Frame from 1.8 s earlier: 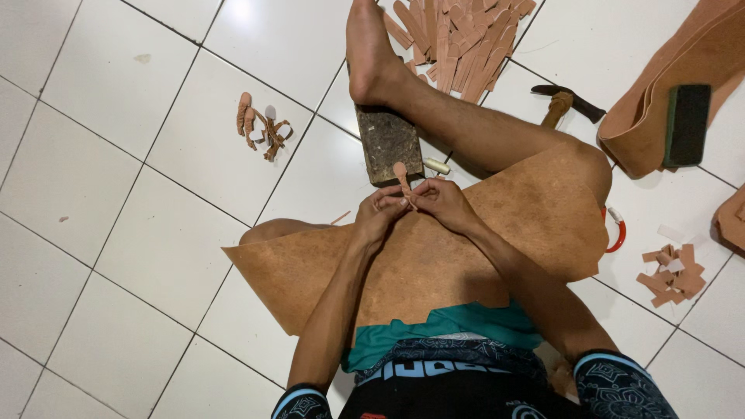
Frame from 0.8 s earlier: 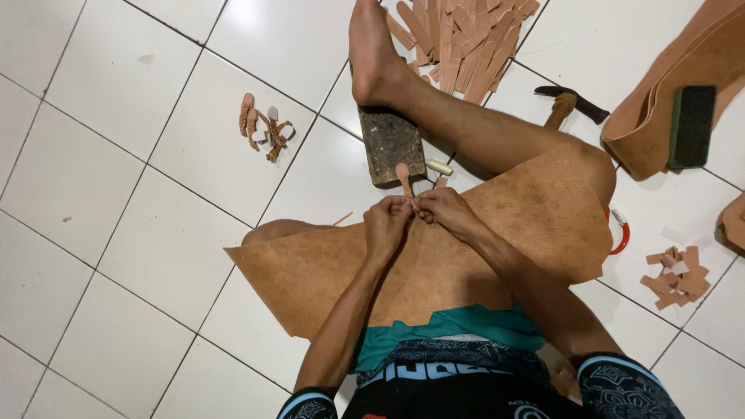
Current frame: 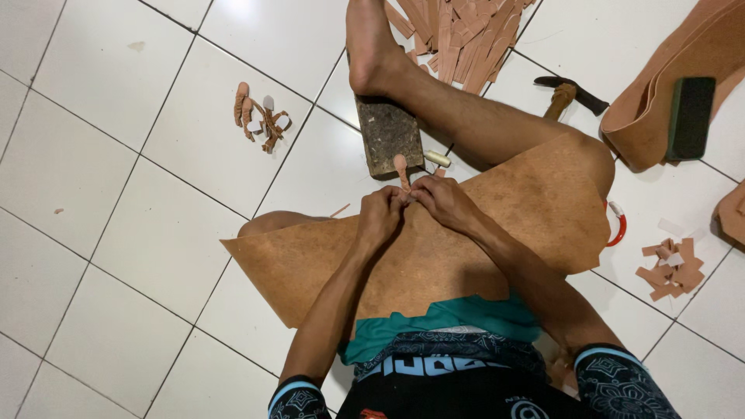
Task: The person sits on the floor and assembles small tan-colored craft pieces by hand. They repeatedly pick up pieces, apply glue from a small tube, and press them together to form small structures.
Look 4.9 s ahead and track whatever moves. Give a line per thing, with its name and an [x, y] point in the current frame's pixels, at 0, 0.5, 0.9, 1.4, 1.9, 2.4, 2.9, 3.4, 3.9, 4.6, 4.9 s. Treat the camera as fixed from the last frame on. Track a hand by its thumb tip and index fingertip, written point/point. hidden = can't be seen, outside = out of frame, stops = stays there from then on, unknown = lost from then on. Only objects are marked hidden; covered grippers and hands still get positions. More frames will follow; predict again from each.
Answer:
braided tan leather piece: [404, 179] [405, 179] [406, 179] [408, 178] [409, 175] [399, 157] [415, 204] [391, 207] [413, 195] [414, 180] [426, 205]
small cream thread spool: [436, 158] [436, 158] [436, 158] [436, 158] [436, 158] [436, 158] [436, 158] [434, 152] [457, 160] [484, 197] [468, 172]
left hand: [405, 192]/[405, 196] [406, 193]/[397, 197] [406, 196]/[411, 196] [412, 188]/[404, 197] [412, 187]/[418, 187] [391, 145]/[395, 151] [416, 211]/[412, 199] [395, 209]/[395, 209] [415, 199]/[415, 195] [416, 184]/[418, 179] [433, 209]/[434, 195]
right hand: [412, 193]/[414, 192] [412, 197]/[417, 192] [415, 195]/[415, 194] [418, 192]/[415, 194] [419, 187]/[417, 191] [408, 175]/[410, 177] [425, 206]/[430, 200] [437, 152]/[438, 144] [461, 162]/[453, 146] [464, 204]/[461, 192] [445, 181]/[441, 170]

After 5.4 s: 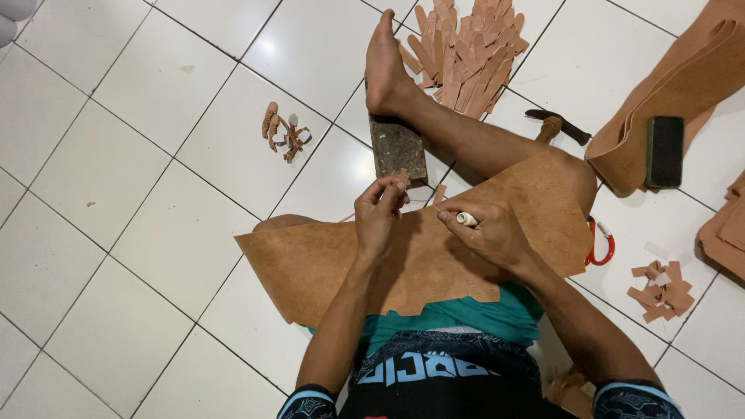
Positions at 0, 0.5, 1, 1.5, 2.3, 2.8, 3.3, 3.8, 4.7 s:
braided tan leather piece: [397, 184] [432, 213] [424, 219] [446, 302] [411, 205] [406, 199] [391, 184] [343, 195] [276, 130]
small cream thread spool: [466, 219] [465, 199] [466, 217] [461, 187] [438, 190] [427, 207] [482, 214] [443, 244] [435, 182]
left hand: [398, 184]/[405, 184] [435, 215]/[437, 206] [431, 218]/[432, 208] [443, 301]/[469, 260] [423, 206]/[423, 159] [424, 208]/[416, 144] [408, 176]/[395, 171] [335, 177]/[327, 167] [399, 122]/[396, 117]
right hand: [443, 216]/[443, 207] [439, 206]/[435, 198] [444, 216]/[438, 209] [444, 186]/[446, 195] [430, 200]/[441, 178] [426, 228]/[413, 207] [456, 212]/[440, 208] [426, 240]/[421, 243] [437, 183]/[433, 176]

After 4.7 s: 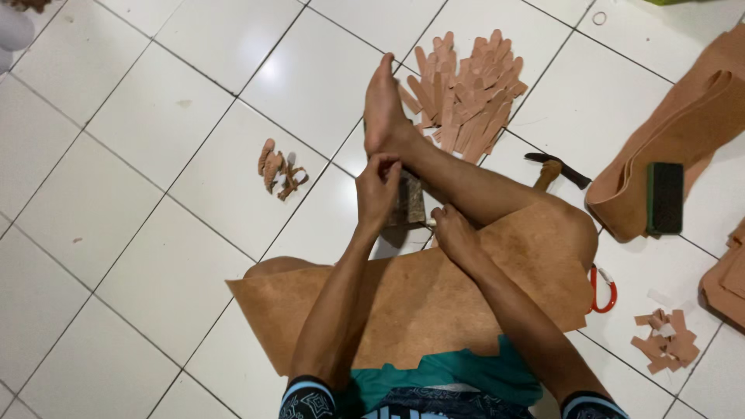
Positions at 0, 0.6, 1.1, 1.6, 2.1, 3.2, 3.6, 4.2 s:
flat tan leather strips: hidden [452, 113] [400, 239] [407, 237] [401, 237] [384, 232] [381, 232] [396, 234]
wooden-handled hammer: [549, 172] [549, 172] [549, 172] [549, 172] [549, 172] [614, 280] [603, 292] [648, 337]
red-handled scissors: [601, 285] [601, 285] [601, 285] [601, 285] [601, 285] [601, 285] [583, 287] [627, 314]
left hand: [398, 161]/[395, 156] [464, 105]/[456, 100] [391, 218]/[389, 219] [401, 212]/[398, 227] [394, 216]/[391, 226] [374, 210]/[371, 217] [373, 209]/[370, 218] [386, 215]/[381, 229]
right hand: [436, 219]/[432, 212] [430, 235]/[428, 209] [425, 212]/[435, 208] [404, 209]/[411, 225] [415, 202]/[420, 217] [591, 271]/[613, 278] [570, 289]/[604, 298] [573, 266]/[595, 258]

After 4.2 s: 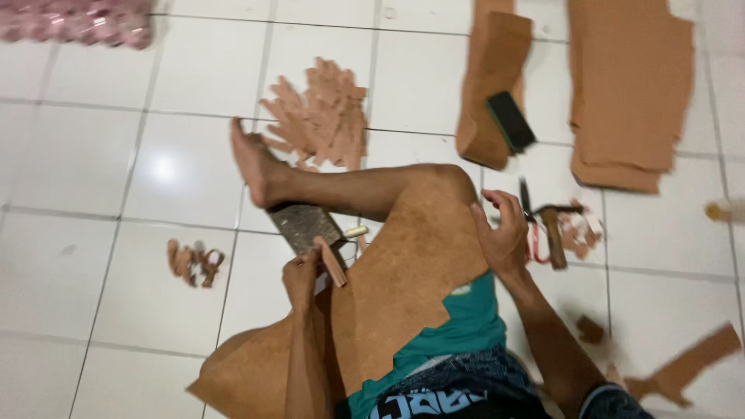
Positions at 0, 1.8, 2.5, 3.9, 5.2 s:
flat tan leather strips: [331, 261] [333, 250] [333, 250] [340, 238] [344, 256]
right hand: [474, 209]/[486, 194] [346, 181]/[359, 140] [339, 241]/[329, 224] [370, 245]/[374, 232] [329, 235]/[344, 249]

